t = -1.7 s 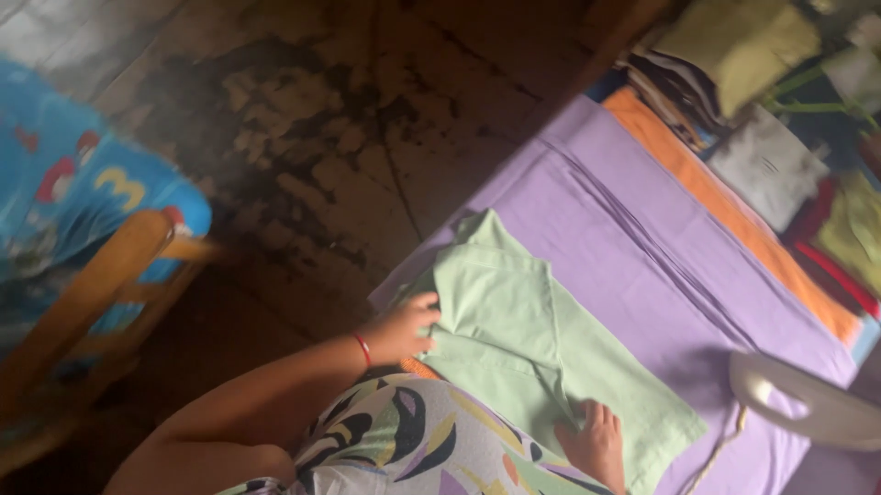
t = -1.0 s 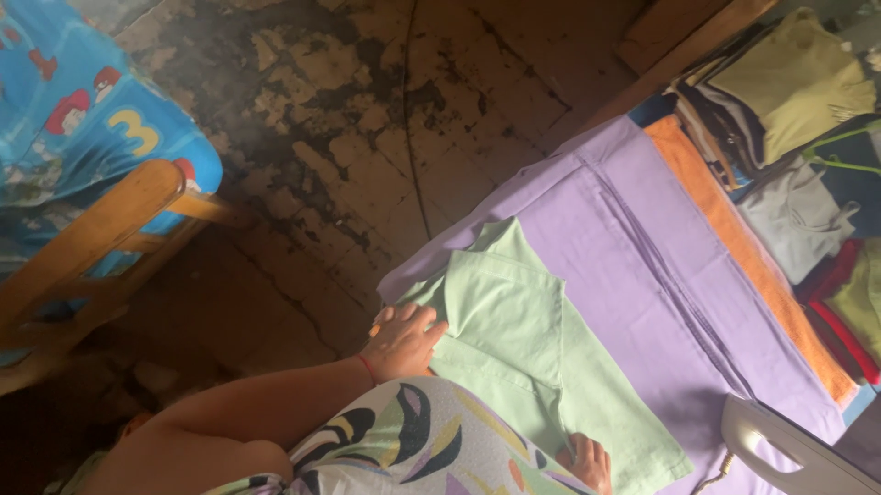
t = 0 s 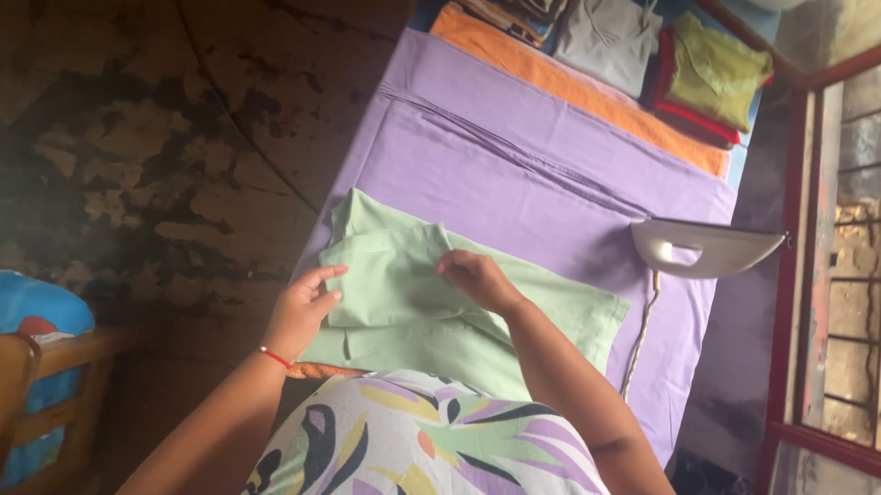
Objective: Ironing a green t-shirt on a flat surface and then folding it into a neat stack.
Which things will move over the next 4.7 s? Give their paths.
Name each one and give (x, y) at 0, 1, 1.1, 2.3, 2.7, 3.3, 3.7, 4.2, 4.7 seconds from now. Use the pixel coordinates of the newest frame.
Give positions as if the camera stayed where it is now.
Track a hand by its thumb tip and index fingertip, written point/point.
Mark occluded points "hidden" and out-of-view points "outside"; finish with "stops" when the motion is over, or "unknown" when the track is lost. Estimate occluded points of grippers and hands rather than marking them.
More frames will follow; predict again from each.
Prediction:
light green t-shirt with heart print: (461, 305) (471, 313) (471, 316) (462, 316) (455, 308) (465, 326) (418, 339) (405, 302) (384, 318)
left hand: (336, 297)/(341, 270) (351, 348)/(355, 273) (348, 341)/(350, 279) (468, 312)/(484, 281) (497, 332)/(509, 297) (565, 373)/(570, 335) (499, 349)/(514, 348) (373, 293)/(367, 260) (456, 355)/(490, 338)
right hand: (448, 273)/(441, 265) (469, 297)/(463, 276) (469, 292)/(463, 275) (481, 350)/(503, 312) (573, 370)/(609, 360) (603, 387)/(610, 358) (496, 351)/(524, 289) (426, 341)/(432, 301) (545, 219)/(539, 186)

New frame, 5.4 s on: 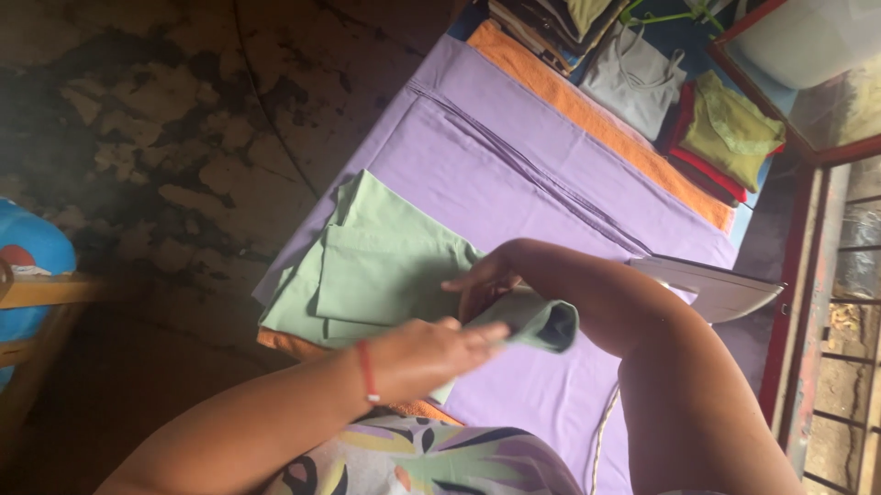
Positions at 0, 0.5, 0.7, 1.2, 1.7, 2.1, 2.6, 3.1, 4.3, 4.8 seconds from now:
light green t-shirt with heart print: (392, 286) (393, 279) (384, 281) (386, 279) (394, 281) (387, 282) (489, 218) (457, 271) stops
left hand: (461, 361)/(492, 356) (348, 304)/(384, 255) (316, 302)/(351, 245) (314, 285)/(350, 242) (419, 244)/(414, 203) (398, 291)/(396, 250) (456, 238)/(460, 238) (373, 282)/(364, 262) (372, 302)/(356, 311) (372, 304)/(360, 276)
right hand: (440, 286)/(452, 319) (438, 176)/(425, 241) (443, 238)/(444, 245) (470, 261)/(468, 237) (409, 305)/(440, 255) (434, 324)/(466, 312) (480, 275)/(497, 208) (467, 386)/(470, 359) (479, 373)/(481, 373) (494, 371)/(495, 369)

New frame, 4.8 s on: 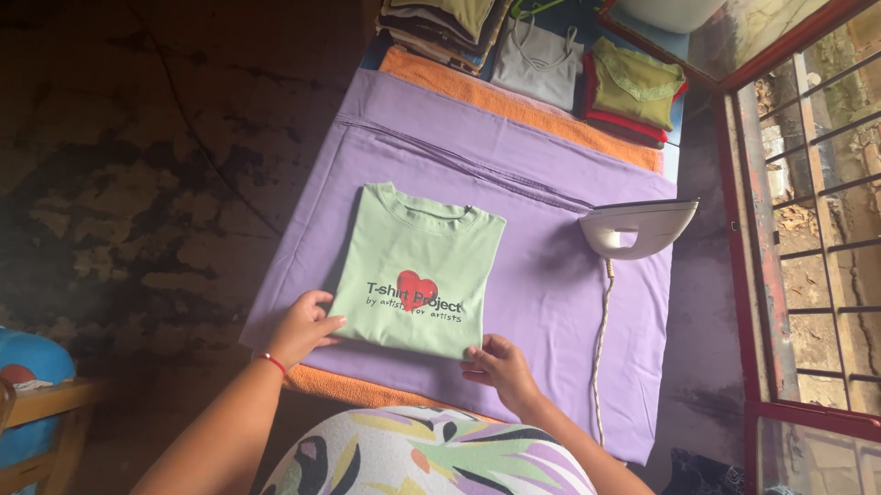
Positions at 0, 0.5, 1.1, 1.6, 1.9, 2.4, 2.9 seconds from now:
light green t-shirt with heart print: (418, 272) (418, 279) (418, 269) (428, 131) (428, 139) stops
left hand: (342, 320)/(328, 299) (344, 303)/(318, 281) (381, 245)/(383, 228) (383, 104)/(378, 76) (372, 74)/(371, 66) (406, 23)/(406, 23) outside/(394, 4)
right hand: (469, 350)/(470, 349) (464, 331)/(480, 329) (447, 281)/(456, 255) (468, 144)/(482, 119) (502, 124)/(511, 113) (478, 50)/(476, 45) outside/(471, 14)

